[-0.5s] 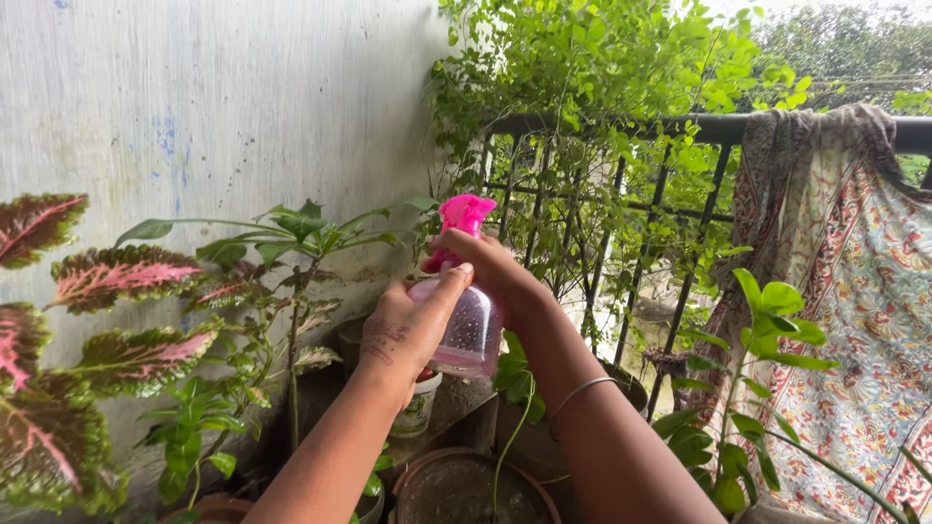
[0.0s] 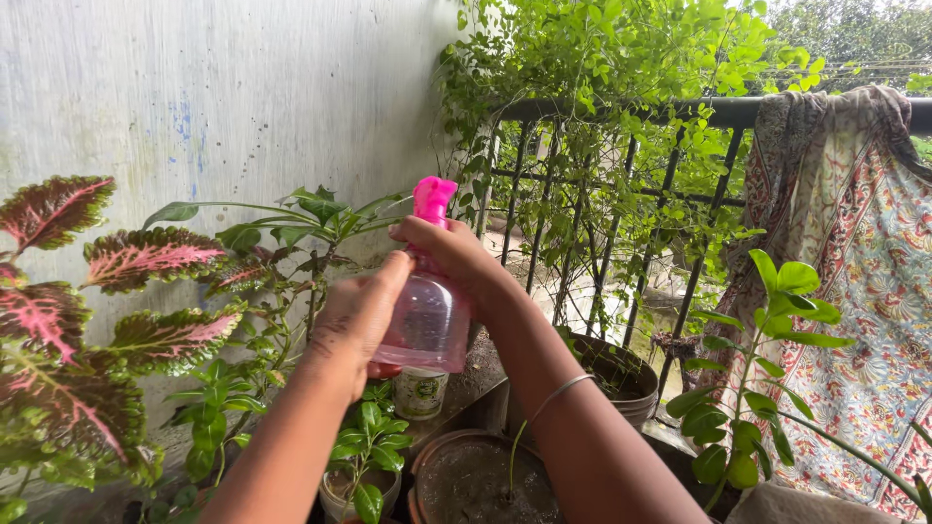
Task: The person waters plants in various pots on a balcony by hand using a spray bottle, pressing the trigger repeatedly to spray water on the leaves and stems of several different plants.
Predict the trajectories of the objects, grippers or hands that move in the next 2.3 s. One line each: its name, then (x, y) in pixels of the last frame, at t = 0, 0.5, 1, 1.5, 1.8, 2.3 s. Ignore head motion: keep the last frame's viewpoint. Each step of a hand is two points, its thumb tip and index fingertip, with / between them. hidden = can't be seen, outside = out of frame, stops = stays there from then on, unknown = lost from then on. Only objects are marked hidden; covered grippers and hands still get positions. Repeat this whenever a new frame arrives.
pink spray bottle: (427, 291) (357, 317) (338, 333) (360, 365) (386, 365) (422, 369)
left hand: (404, 256)/(413, 292) (333, 269)/(355, 305) (310, 272)/(340, 302) (345, 308)/(366, 320) (371, 315)/(382, 332) (412, 323)/(413, 356)
right hand: (399, 231)/(407, 243) (336, 250)/(343, 261) (318, 260)/(319, 265) (346, 294)/(340, 288) (376, 303)/(366, 288) (404, 309)/(392, 301)

